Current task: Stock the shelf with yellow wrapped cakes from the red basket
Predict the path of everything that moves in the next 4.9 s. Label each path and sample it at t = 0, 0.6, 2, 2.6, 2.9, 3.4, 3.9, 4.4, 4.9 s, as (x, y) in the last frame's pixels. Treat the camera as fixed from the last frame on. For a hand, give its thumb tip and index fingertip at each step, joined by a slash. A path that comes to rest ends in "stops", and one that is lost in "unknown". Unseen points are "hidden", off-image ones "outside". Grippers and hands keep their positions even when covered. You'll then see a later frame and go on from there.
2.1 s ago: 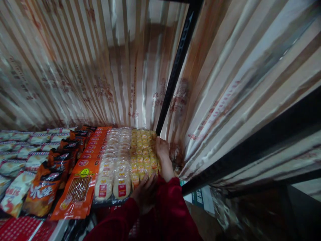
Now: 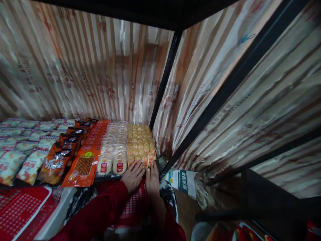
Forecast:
left hand: (142, 179)/(145, 169) (140, 180)/(145, 170) (140, 183)/(143, 173) (141, 181)/(145, 172) (141, 181)/(145, 171) (141, 181)/(145, 171) (139, 182)/(144, 172) (139, 182)/(143, 171) (134, 185)/(136, 173)
right hand: (148, 171)/(150, 164) (150, 169)/(149, 162) (148, 171)/(149, 161) (149, 169)/(152, 160) (147, 169)/(151, 159) (147, 168)/(152, 159) (148, 160)/(153, 152) stops

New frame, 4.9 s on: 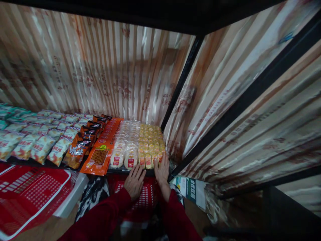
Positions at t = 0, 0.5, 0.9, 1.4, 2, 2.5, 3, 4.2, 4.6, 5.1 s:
left hand: (143, 182)/(146, 171) (143, 179)/(144, 169) (142, 178)/(144, 167) (142, 180)/(144, 171) (142, 180)/(144, 171) (148, 179)/(151, 168) (148, 174)/(151, 164) (154, 169)/(157, 162) stops
right hand: (156, 159)/(164, 153) (156, 159)/(165, 153) (158, 160)/(165, 153) (145, 175)/(146, 164) (145, 174)/(146, 163) (155, 164)/(162, 157) (155, 162)/(161, 154) (164, 152)/(166, 146) (161, 151)/(163, 145) unknown

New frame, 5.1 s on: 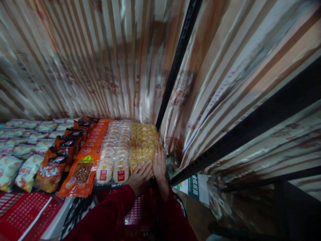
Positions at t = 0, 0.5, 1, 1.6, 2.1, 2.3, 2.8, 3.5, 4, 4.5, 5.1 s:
left hand: (150, 181)/(153, 169) (150, 178)/(153, 169) (145, 183)/(148, 173) (116, 190)/(119, 177) (114, 189)/(116, 175) (111, 191)/(110, 177) (110, 191)/(111, 178) (106, 185)/(108, 174) (111, 193)/(117, 180) (110, 194)/(117, 180) (114, 191)/(119, 178)

